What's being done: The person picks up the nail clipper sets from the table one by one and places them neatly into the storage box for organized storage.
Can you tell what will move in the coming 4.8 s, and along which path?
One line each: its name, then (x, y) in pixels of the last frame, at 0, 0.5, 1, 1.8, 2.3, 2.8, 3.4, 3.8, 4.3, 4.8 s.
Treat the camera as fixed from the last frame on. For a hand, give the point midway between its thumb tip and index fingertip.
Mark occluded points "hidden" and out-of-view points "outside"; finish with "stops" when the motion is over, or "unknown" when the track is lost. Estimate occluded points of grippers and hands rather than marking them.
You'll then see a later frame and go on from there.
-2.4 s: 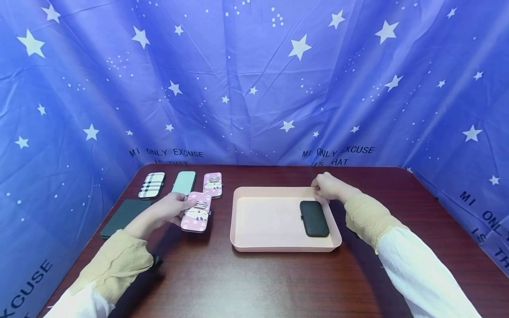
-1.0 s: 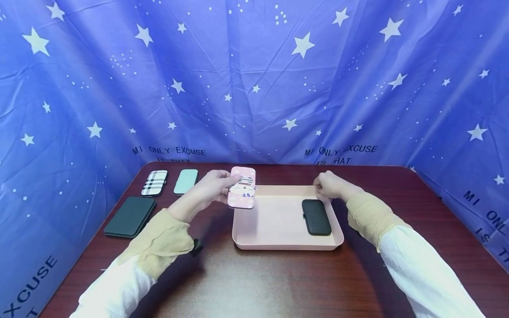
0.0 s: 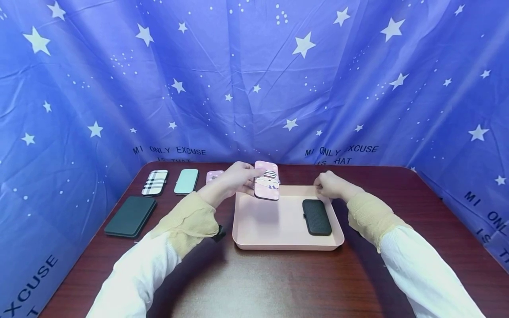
pink cartoon nail clipper case: (266, 180) (279, 188) (284, 195) (287, 209) (288, 211) (289, 212) stops
left hand: (270, 174) (281, 182) (286, 191) (292, 203) (294, 207) (294, 208) (297, 212) (296, 214) (294, 214) (293, 217)

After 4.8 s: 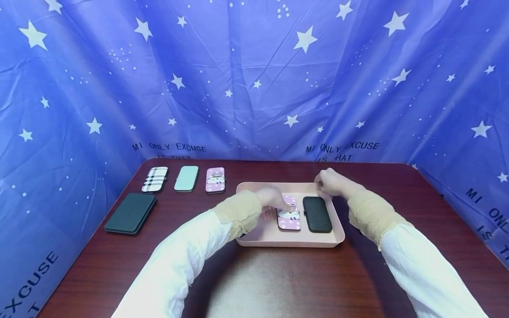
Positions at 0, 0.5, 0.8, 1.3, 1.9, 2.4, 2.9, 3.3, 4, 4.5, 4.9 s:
left hand: (294, 214) (293, 214) (292, 212) (286, 201) (289, 195) (291, 186) (295, 193) (290, 194) (268, 193) (246, 191) unknown

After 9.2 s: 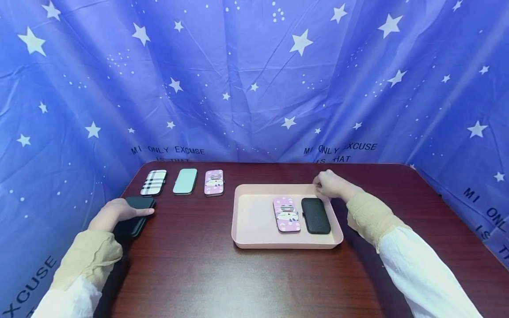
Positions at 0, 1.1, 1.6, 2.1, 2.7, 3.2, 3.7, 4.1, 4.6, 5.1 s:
large dark green nail clipper case: (132, 217) (134, 216) hidden hidden (143, 203) (162, 197) (181, 196) (195, 198) (216, 200) (238, 202)

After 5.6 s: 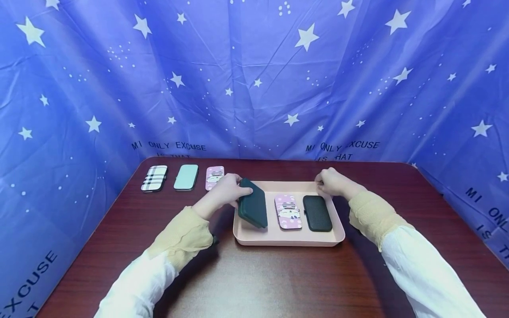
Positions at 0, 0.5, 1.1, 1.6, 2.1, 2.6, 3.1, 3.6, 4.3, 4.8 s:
large dark green nail clipper case: (253, 203) (260, 205) (264, 205) (261, 206) (258, 207) (258, 209) (257, 210) stops
left hand: (255, 189) (262, 190) (265, 190) (260, 194) (264, 194) (263, 196) (263, 197) (264, 197) (265, 198) (267, 203)

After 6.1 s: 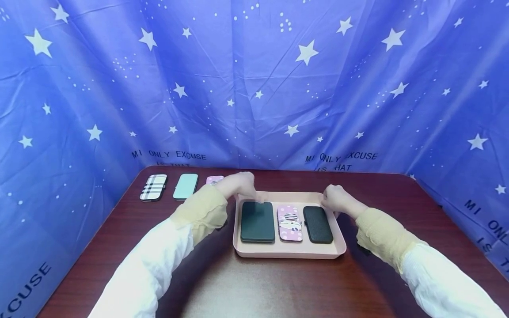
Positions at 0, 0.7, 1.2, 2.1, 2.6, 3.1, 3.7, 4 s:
left hand: (263, 196) (250, 147) (236, 160) (226, 177) (223, 182) (223, 183) (218, 181) (215, 180)

